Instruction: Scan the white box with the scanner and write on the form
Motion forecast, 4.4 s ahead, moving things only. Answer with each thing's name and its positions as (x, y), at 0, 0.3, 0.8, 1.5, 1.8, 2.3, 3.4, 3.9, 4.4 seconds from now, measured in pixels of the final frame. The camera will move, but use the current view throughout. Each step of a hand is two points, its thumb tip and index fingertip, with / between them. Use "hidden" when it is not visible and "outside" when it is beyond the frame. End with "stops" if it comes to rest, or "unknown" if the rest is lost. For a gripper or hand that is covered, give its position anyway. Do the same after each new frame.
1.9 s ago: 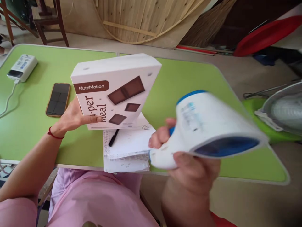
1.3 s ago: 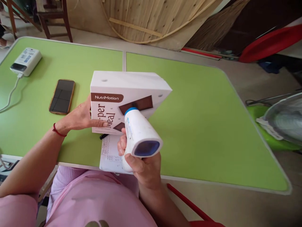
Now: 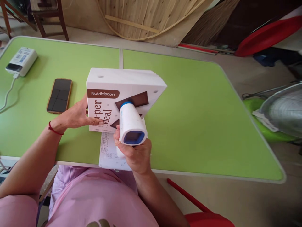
white NutriMotion box: (123, 98) (123, 99) (96, 58) (121, 80) (120, 80) (125, 77) stops
white and blue handheld scanner: (130, 127) (130, 127) (157, 117) (161, 118) stops
black pen: (122, 131) (122, 131) (122, 131) (155, 109) (140, 133) (145, 133) (142, 134) (143, 134) (145, 133)
left hand: (106, 127)/(107, 108) (105, 127)/(107, 108) (98, 101)/(88, 79) (104, 106)/(100, 87) (104, 108)/(98, 87) (106, 112)/(97, 85) (108, 125)/(98, 93) stops
right hand: (112, 141)/(117, 140) (112, 144)/(116, 141) (155, 123)/(156, 113) (132, 122)/(131, 123) (122, 120)/(121, 120) (122, 125)/(123, 123) (119, 128)/(121, 131) (120, 128)/(121, 131) (122, 126)/(123, 130)

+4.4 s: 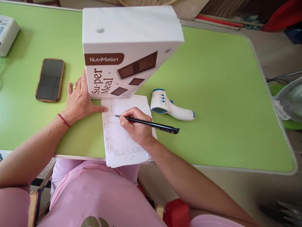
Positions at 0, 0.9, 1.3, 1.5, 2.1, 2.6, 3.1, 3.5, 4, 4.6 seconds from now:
white NutriMotion box: (128, 52) (128, 52) (128, 52) (128, 52) (128, 52) (128, 52) (124, 54) (117, 75) (121, 88) (122, 87)
white and blue handheld scanner: (168, 106) (168, 106) (168, 106) (168, 106) (168, 106) (168, 106) (159, 101) (174, 92) (170, 135) (130, 139)
black pen: (147, 124) (146, 123) (147, 123) (146, 124) (145, 123) (155, 127) (134, 119) stops
left hand: (106, 115)/(95, 77) (107, 112)/(94, 78) (107, 112)/(94, 78) (107, 112)/(93, 78) (106, 111)/(93, 78) (108, 108)/(93, 73) (108, 92)/(95, 57) (103, 110)/(102, 90) (103, 119)/(108, 93) (104, 117)/(109, 92)
right hand: (121, 116)/(123, 121) (122, 116)/(123, 121) (122, 116)/(123, 121) (121, 117)/(122, 121) (120, 116)/(123, 121) (132, 111)/(130, 110) (155, 107)/(156, 89) (164, 106)/(173, 97) (132, 152)/(138, 128) (112, 150)/(117, 152)

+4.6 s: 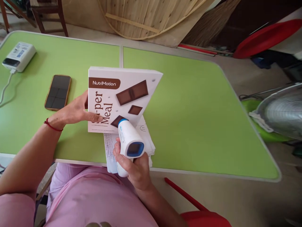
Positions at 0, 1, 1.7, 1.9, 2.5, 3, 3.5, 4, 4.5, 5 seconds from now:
white NutriMotion box: (121, 99) (120, 99) (121, 98) (112, 76) (114, 75) (114, 75) (117, 71) (119, 71) (120, 77) (125, 77)
white and blue handheld scanner: (129, 143) (125, 137) (156, 146) (156, 113) (149, 115) (153, 114) stops
black pen: (132, 127) (132, 127) (132, 127) (132, 127) (132, 127) (133, 123) (145, 126) (143, 127) (150, 124) (137, 127)
stack of paper forms: (127, 146) (127, 146) (127, 146) (127, 146) (127, 146) (127, 146) (125, 133) (125, 134) (125, 135) (120, 136)
left hand: (107, 123)/(110, 103) (106, 123)/(111, 100) (105, 120)/(105, 98) (101, 106)/(93, 81) (101, 102)/(93, 77) (102, 119)/(89, 87) (105, 111)/(89, 86) (103, 103)/(96, 83) (99, 110)/(99, 97) (102, 110)/(97, 91)
right hand: (113, 153)/(118, 157) (108, 149)/(118, 154) (129, 154)/(130, 147) (152, 122)/(155, 109) (152, 119)/(146, 108) (133, 121)/(124, 115) (131, 118)/(123, 117) (121, 123)/(121, 121) (124, 120)/(124, 119) (117, 122)/(117, 120)

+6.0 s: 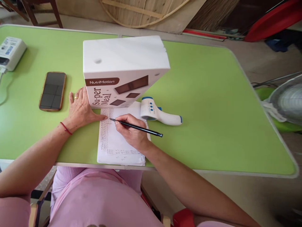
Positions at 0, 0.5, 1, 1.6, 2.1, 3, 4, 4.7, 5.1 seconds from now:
white NutriMotion box: (124, 71) (124, 71) (124, 71) (124, 71) (124, 71) (124, 71) (121, 72) (118, 94) (117, 100)
white and blue handheld scanner: (158, 113) (158, 113) (158, 113) (158, 113) (158, 113) (158, 113) (158, 113) (234, 150) (127, 157)
black pen: (136, 127) (138, 126) (138, 126) (138, 126) (141, 126) (140, 127) (124, 133) stops
left hand: (106, 119)/(94, 88) (105, 119)/(94, 89) (105, 119)/(93, 88) (105, 119)/(94, 88) (104, 119)/(91, 88) (104, 119)/(89, 88) (109, 103)/(100, 83) (106, 119)/(105, 100) (104, 126)/(108, 110)
right hand: (116, 122)/(115, 123) (117, 121)/(117, 122) (117, 122)/(116, 123) (118, 122)/(117, 123) (119, 121)/(119, 123) (119, 121)/(119, 123) (144, 117)/(131, 109) (149, 157)/(154, 140) (112, 172)/(109, 163)

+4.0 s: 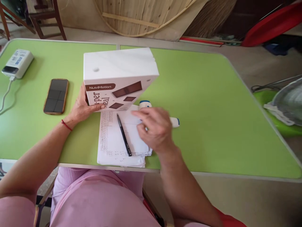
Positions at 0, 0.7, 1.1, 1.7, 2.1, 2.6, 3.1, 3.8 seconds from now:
white NutriMotion box: (119, 78) (116, 98) (115, 103) (117, 104) (117, 104) (118, 105) (118, 102) hidden
white and blue handheld scanner: (147, 106) (214, 145) (125, 156) (120, 151) (120, 151) (119, 153) (122, 153) (141, 110)
left hand: (108, 106)/(100, 88) (105, 120)/(104, 104) (104, 127)/(108, 112) (101, 133)/(110, 115) (102, 133)/(110, 116) (102, 134)/(107, 120) (102, 130)/(107, 114) unknown
right hand: (142, 119)/(130, 112) (145, 156)/(150, 140) (111, 170)/(109, 162) (104, 163)/(109, 166) (103, 163)/(112, 168) (103, 164)/(110, 168) (107, 169)/(113, 171) (149, 117)/(142, 105)

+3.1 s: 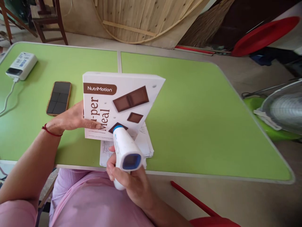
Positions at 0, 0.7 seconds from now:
white and blue handheld scanner: (125, 153) (141, 113)
right hand: (109, 169)/(115, 171) (149, 120)/(141, 108)

